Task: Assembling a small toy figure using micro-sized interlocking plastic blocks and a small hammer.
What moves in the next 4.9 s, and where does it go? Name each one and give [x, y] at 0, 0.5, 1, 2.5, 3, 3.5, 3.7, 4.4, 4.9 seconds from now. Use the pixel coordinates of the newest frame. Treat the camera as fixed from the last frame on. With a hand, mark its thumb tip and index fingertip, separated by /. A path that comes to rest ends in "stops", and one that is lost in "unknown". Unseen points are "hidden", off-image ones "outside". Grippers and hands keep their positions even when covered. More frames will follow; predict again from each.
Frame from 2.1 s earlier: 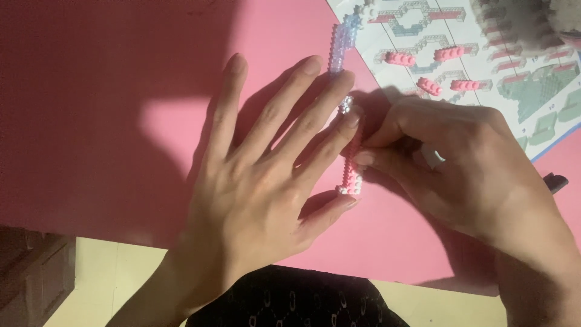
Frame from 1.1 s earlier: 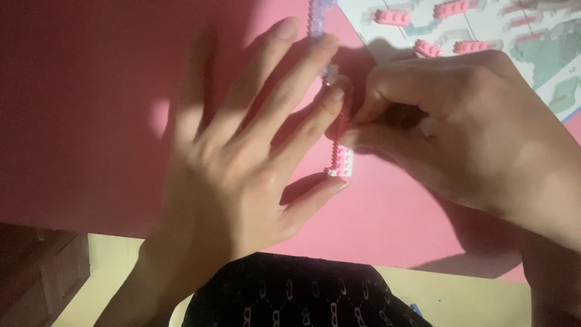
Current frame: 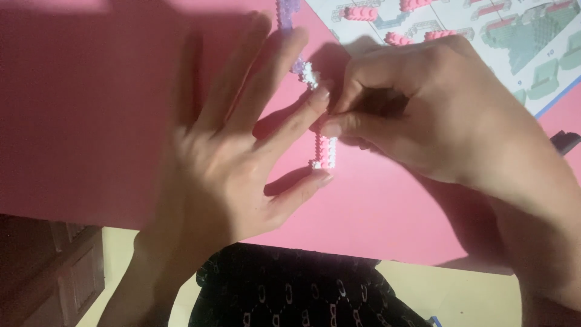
pink, white and purple block assembly: [310, 76] [311, 79] [312, 70] [314, 71] [322, 80] [315, 85] stops
small black hammer: [566, 144] [566, 144] [551, 189] [388, 164] [573, 177] [567, 173] stops
small white block: hidden hidden [424, 61] [424, 61] [424, 61] [424, 67] [425, 69] [362, 126] [337, 111]
left hand: [335, 166]/[324, 91] [336, 177]/[321, 100] [333, 157]/[327, 75] [345, 170]/[330, 62] [342, 175]/[339, 77] [341, 184]/[333, 81] [342, 187]/[330, 84] [337, 178]/[327, 86] [342, 178]/[331, 74]
right hand: [319, 130]/[348, 129] [345, 145]/[365, 136] [555, 222]/[553, 226] [446, 180]/[410, 154] [571, 211]/[575, 205] [404, 89]/[453, 60] [413, 75]/[435, 60] [368, 154]/[364, 102] [346, 135]/[342, 94]

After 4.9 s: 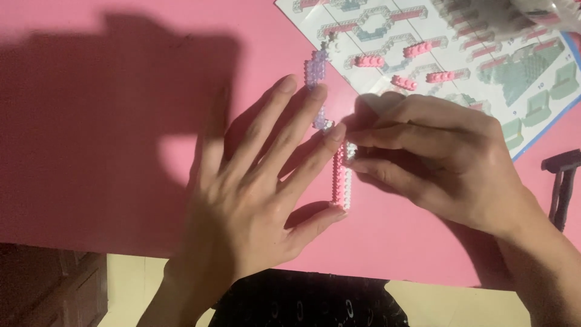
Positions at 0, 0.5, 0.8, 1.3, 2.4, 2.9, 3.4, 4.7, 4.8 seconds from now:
small white block: [351, 152] [349, 149] [348, 149] [346, 149] [341, 150] stops
left hand: [355, 206]/[345, 120] [356, 202]/[339, 119] [355, 203]/[337, 121] [354, 205]/[334, 122] [350, 211]/[331, 123] [347, 213]/[329, 126] stops
right hand: [359, 170]/[354, 135] [350, 169]/[357, 143] [351, 169]/[357, 142] [349, 170]/[353, 145] [344, 166]/[347, 143] stops

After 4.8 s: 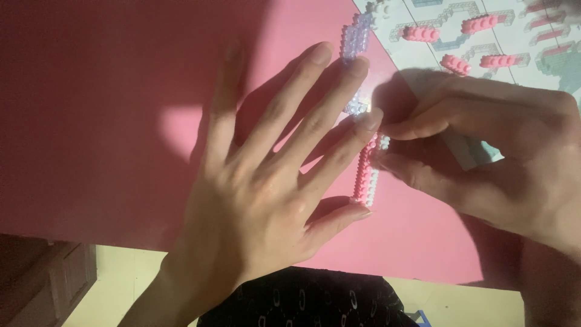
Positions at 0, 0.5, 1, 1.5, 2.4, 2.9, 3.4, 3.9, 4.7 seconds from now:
left hand: [372, 210]/[376, 107] [373, 210]/[379, 108] [376, 204]/[382, 101] [373, 206]/[363, 121] [369, 205]/[373, 100] [372, 208]/[377, 99] [371, 208]/[377, 96] [365, 202]/[371, 99] [362, 199]/[369, 100]
right hand: [380, 163]/[391, 134] [373, 165]/[395, 141] [373, 176]/[389, 135] [366, 162]/[384, 134] [376, 172]/[390, 134] [377, 169]/[393, 135] [375, 166]/[389, 133] [374, 168]/[390, 133] [379, 169]/[393, 134]

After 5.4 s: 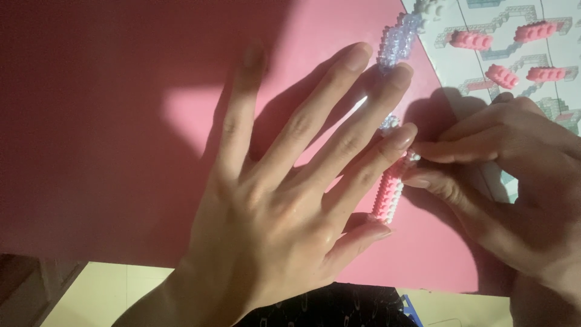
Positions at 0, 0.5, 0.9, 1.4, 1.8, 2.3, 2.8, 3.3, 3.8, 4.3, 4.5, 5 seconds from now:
pink, white and purple block assembly: [391, 123] [392, 123] [387, 121] [379, 143] [366, 198] [414, 213] [413, 204] [413, 203] [411, 203] [411, 201] [411, 201] [411, 196]
small white block: [412, 160] [412, 160] [417, 162] [414, 177] [400, 197] [394, 224] [378, 218] [379, 220] [378, 220] [380, 218] [380, 218] [385, 222]
left hand: [381, 217]/[404, 121] [380, 215]/[403, 120] [386, 222]/[422, 122] [405, 246]/[391, 205] [337, 260]/[338, 281] [387, 245]/[395, 243] [382, 223]/[388, 230] [380, 218]/[386, 220] [376, 215]/[386, 223] [378, 215]/[384, 218] [380, 214]/[384, 218] [382, 215]/[388, 214]
right hand: [405, 185]/[422, 150] [403, 184]/[425, 149] [416, 197]/[439, 155] [438, 218]/[458, 182] [429, 226]/[441, 221] [415, 249]/[433, 251] [390, 219]/[407, 234] [387, 216]/[403, 229] [386, 217]/[398, 228] [382, 215]/[396, 230] [380, 214]/[393, 231] [374, 228]/[395, 226]

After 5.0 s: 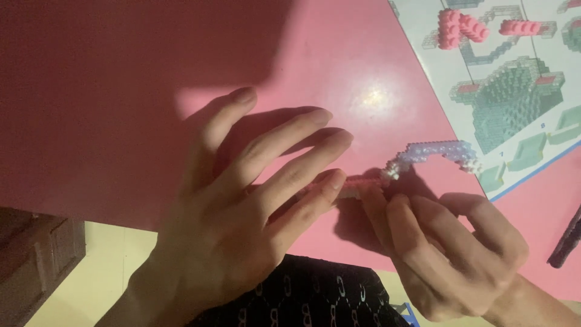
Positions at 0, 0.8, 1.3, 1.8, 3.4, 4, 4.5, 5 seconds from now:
pink, white and purple block assembly: [389, 173] [390, 184] [389, 185] [391, 185] [373, 160] [343, 165] [280, 108] [270, 107]
small black hammer: [568, 238] outside [395, 274] [409, 295] outside stops
small white block: [363, 201] [368, 204] [369, 205] [368, 203] [349, 171] hidden hidden hidden
left hand: [346, 177]/[346, 170] [336, 183]/[353, 194] [334, 187]/[349, 200] [346, 191]/[346, 200] [284, 117]/[281, 96] outside unknown
right hand: [345, 200]/[366, 197] outside/[580, 279] [428, 293]/[428, 284] [426, 304]/[413, 252] outside [391, 221]/[404, 201] [333, 203]/[275, 176] [324, 269]/[315, 208]

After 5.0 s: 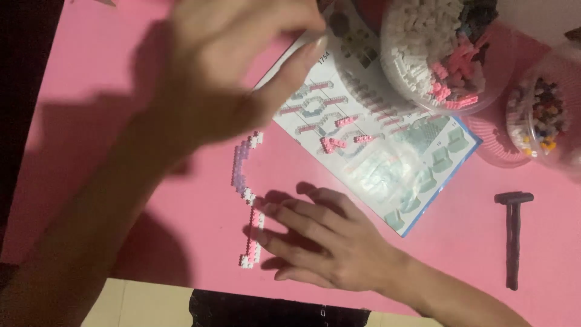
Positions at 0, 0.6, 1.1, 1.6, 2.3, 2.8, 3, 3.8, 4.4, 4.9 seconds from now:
pink, white and purple block assembly: [249, 196] [256, 194] [268, 170] [283, 212] [280, 217] [274, 233] [295, 240] [293, 209] [287, 210] [282, 208]
left hand: [320, 35]/[313, 39] [297, 69]/[285, 63] [304, 78]/[287, 74] [322, 123]/[285, 115] [303, 189]/[254, 144] [321, 197]/[281, 173] [304, 217]/[306, 191] [302, 204]/[298, 208] [294, 205]/[303, 201] [290, 201]/[295, 206]
right hand: [270, 273]/[257, 234] [269, 280]/[267, 234] [293, 205]/[315, 187] [324, 202]/[342, 183] [308, 208]/[315, 197] [320, 214]/[330, 203] [331, 226]/[340, 223] [315, 206]/[330, 204] [324, 203]/[329, 188] [328, 203]/[349, 185]

